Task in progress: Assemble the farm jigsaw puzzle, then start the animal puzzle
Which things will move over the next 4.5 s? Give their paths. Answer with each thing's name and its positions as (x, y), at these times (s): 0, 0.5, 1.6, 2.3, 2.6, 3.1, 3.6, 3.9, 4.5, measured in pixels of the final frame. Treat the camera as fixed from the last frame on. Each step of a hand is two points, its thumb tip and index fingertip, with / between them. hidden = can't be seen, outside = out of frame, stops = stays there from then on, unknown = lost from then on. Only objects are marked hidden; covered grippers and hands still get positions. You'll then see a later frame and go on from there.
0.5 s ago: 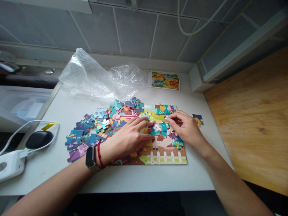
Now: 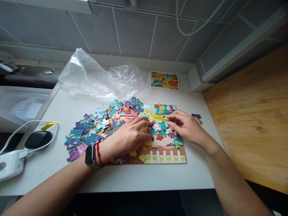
teal puzzle piece with white animal: (156, 128) (156, 128) (157, 136) stops
teal patterned puzzle piece: (165, 128) (165, 128) (165, 129) (159, 124) (157, 124) (156, 124) stops
left hand: (148, 139)/(153, 138) (147, 132)/(148, 130) (148, 133)/(149, 124) (152, 140)/(152, 132) (151, 140)/(152, 128) (151, 140)/(154, 130) (151, 140)/(155, 122) (151, 140)/(155, 120) (151, 133)/(154, 127)
right hand: (168, 123)/(165, 119) (167, 135)/(165, 123) (167, 133)/(161, 120) (162, 125)/(162, 118) (161, 126)/(159, 121) (160, 126)/(158, 121) (161, 130)/(159, 121) (162, 129)/(159, 121) (162, 126)/(159, 119)

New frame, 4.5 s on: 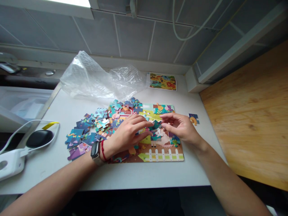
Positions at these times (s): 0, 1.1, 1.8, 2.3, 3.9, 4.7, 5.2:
teal puzzle piece with white animal: (157, 135) (158, 131) (157, 130) (157, 130) (162, 127) (162, 127) hidden
teal patterned puzzle piece: (155, 125) (145, 125) (144, 127) (144, 127) (144, 125) stops
left hand: (150, 132)/(153, 126) (145, 128)/(148, 123) (147, 140)/(148, 125) (146, 137)/(147, 122) outside/(57, 157) (139, 128)/(143, 121) (123, 132)/(128, 119)
right hand: (160, 125)/(158, 118) (160, 136)/(160, 129) (159, 135)/(159, 129) (158, 135)/(155, 125) (160, 124)/(158, 121) (158, 126)/(155, 119) (153, 135)/(148, 127)

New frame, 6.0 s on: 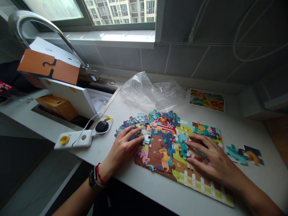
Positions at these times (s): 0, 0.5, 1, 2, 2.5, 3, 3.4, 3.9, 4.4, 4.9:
teal puzzle piece with white animal: hidden hidden hidden hidden hidden (197, 147) (195, 147) (192, 146) (195, 148) (192, 153)
dark teal multicolored puzzle piece: hidden hidden (157, 120) (205, 137) (209, 141) (197, 142) (188, 143) (178, 144) (181, 139) (181, 132)
left hand: (137, 141)/(143, 139) (141, 142)/(145, 129) (160, 122)/(155, 121) (211, 142)/(205, 143) (201, 158)/(205, 156) (186, 150)/(184, 144) (185, 149)/(184, 143) (168, 145)/(175, 138) (178, 145)/(177, 134) (181, 140)/(178, 129)
right hand: (190, 155)/(185, 143) (191, 155)/(185, 143) (192, 155)/(186, 144) (210, 148)/(211, 132) (217, 143)/(216, 129) (203, 153)/(195, 143) (203, 154)/(193, 143) (196, 152)/(193, 143) (199, 154)/(196, 145) (197, 159)/(195, 150)

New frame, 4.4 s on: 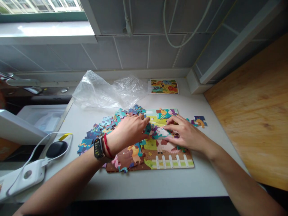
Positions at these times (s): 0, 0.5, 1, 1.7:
dark teal multicolored puzzle piece: (148, 128) (148, 123) (149, 123) (146, 126)
left hand: (147, 136)/(144, 125) (150, 130)/(146, 120) (148, 128)/(149, 118) (144, 125)/(146, 119)
right hand: (165, 136)/(162, 129) (164, 141)/(161, 134) (167, 127)/(164, 125) (163, 143)/(158, 131)

